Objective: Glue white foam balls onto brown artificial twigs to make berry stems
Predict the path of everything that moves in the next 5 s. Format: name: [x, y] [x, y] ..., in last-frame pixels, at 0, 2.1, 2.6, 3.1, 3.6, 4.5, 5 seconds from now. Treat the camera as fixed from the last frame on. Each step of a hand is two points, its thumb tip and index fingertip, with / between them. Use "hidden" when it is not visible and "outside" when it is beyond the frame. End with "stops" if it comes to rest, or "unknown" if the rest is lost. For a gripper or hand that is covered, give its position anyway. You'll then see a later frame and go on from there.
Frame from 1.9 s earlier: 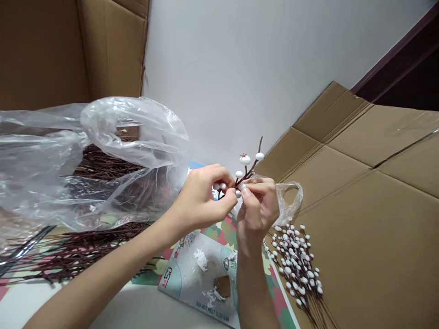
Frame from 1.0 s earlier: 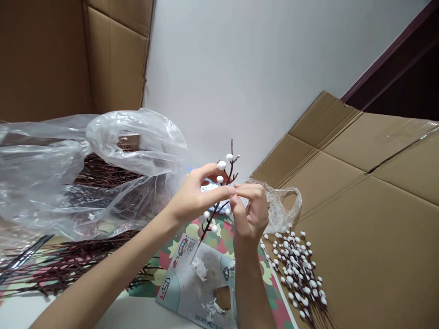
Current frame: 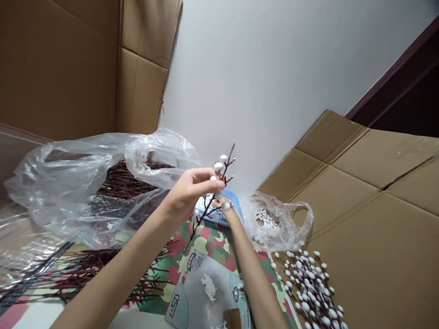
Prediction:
brown twig with white berries: [210, 202] [216, 207] [215, 211] [220, 216] [233, 230] [231, 222] [231, 224]
white foam ball: hidden [240, 182] [240, 183] [244, 190] [259, 213] hidden hidden
white foam ball: hidden hidden hidden hidden [269, 213] [255, 209] [267, 212]
left hand: [228, 184]/[216, 193] [233, 191]/[222, 199] [234, 192]/[225, 200] [238, 197]/[226, 205] [254, 218]/[244, 224] [251, 218]/[242, 220] [247, 220]/[239, 224]

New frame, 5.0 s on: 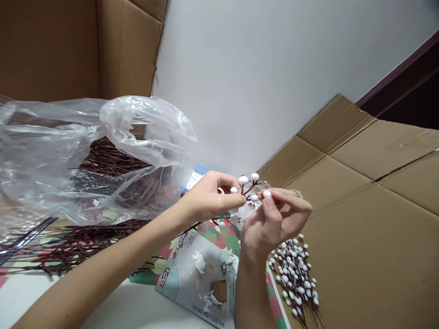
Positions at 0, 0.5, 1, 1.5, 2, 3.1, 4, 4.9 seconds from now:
brown twig with white berries: [226, 205] [226, 205] [229, 203] [228, 205] [228, 203] [225, 207] [232, 207] [220, 197]
white foam ball: [267, 194] [263, 200] [261, 199] [254, 194] [248, 194] [254, 194] hidden hidden
left hand: [245, 202]/[235, 205] [245, 202]/[237, 205] [249, 199]/[240, 203] [246, 199]/[236, 204] [242, 200]/[233, 203] [251, 199]/[237, 202] [247, 184]/[237, 185] [238, 174]/[227, 176]
right hand: [265, 195]/[274, 197] [261, 200]/[267, 205] [261, 200]/[268, 203] [253, 195]/[260, 196] [249, 195]/[252, 198] [256, 194]/[257, 193] [256, 187]/[257, 181] unknown

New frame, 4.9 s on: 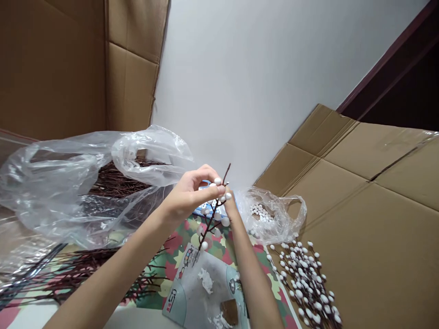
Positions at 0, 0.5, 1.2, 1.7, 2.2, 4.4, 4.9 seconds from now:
brown twig with white berries: [215, 210] [215, 226] [216, 220] [217, 220] [218, 214] hidden hidden
white foam ball: hidden [249, 201] [241, 201] [240, 201] [239, 200] hidden [243, 254]
left hand: [229, 188]/[220, 191] [236, 207]/[232, 208] [235, 205]/[232, 208] stops

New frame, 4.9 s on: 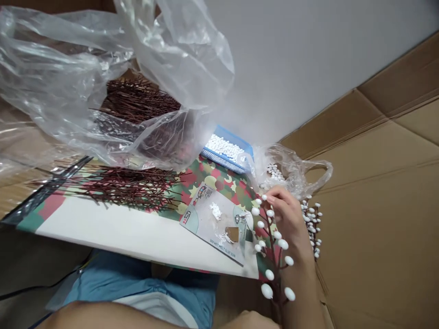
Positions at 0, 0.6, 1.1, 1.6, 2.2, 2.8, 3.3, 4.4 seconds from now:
brown twig with white berries: hidden [324, 209] [302, 163] [278, 148] [274, 169] [282, 182] [282, 183] [268, 162]
white foam ball: [264, 197] [328, 184] hidden hidden hidden hidden hidden hidden
white foam berry with brown tip: hidden hidden hidden hidden [337, 140] [357, 154] [344, 153] [322, 63]
right hand: [266, 198]/[266, 204] [329, 184]/[333, 184] [305, 148]/[295, 153] [268, 162]/[271, 161] [339, 139]/[341, 134] [349, 157]/[375, 155] [340, 158]/[366, 155] [252, 178]/[233, 189]

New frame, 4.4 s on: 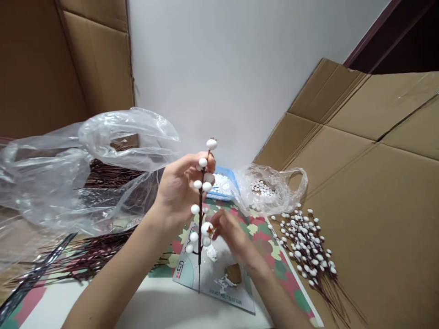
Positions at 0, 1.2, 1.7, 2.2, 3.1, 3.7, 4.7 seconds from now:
brown twig with white berries: [201, 212] [320, 261] hidden hidden hidden hidden hidden
bare brown twig: hidden hidden hidden hidden [185, 205] [197, 224] [200, 227]
small cardboard glue spreader: [233, 274] [233, 274] [233, 274] [233, 274] [233, 273] [231, 261] [219, 244]
right hand: [220, 213]/[210, 227] [336, 274]/[341, 283] [300, 261]/[300, 258] unknown

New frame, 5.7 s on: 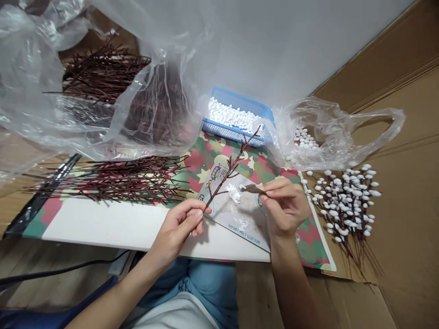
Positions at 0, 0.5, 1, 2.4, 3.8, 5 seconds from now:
bare brown twig: [230, 171] [234, 173] [238, 174] [242, 176] [247, 183] [247, 185]
small cardboard glue spreader: [254, 189] [259, 182] [266, 178] [292, 167] [314, 170] [317, 166]
left hand: [204, 209]/[210, 212] [205, 210]/[209, 215] [206, 211]/[208, 220] [208, 216]/[207, 226] stops
right hand: [261, 191]/[267, 198] [266, 185]/[269, 192] [274, 181]/[278, 188] [294, 173]/[300, 178] [315, 176]/[318, 185] [326, 174]/[327, 182]

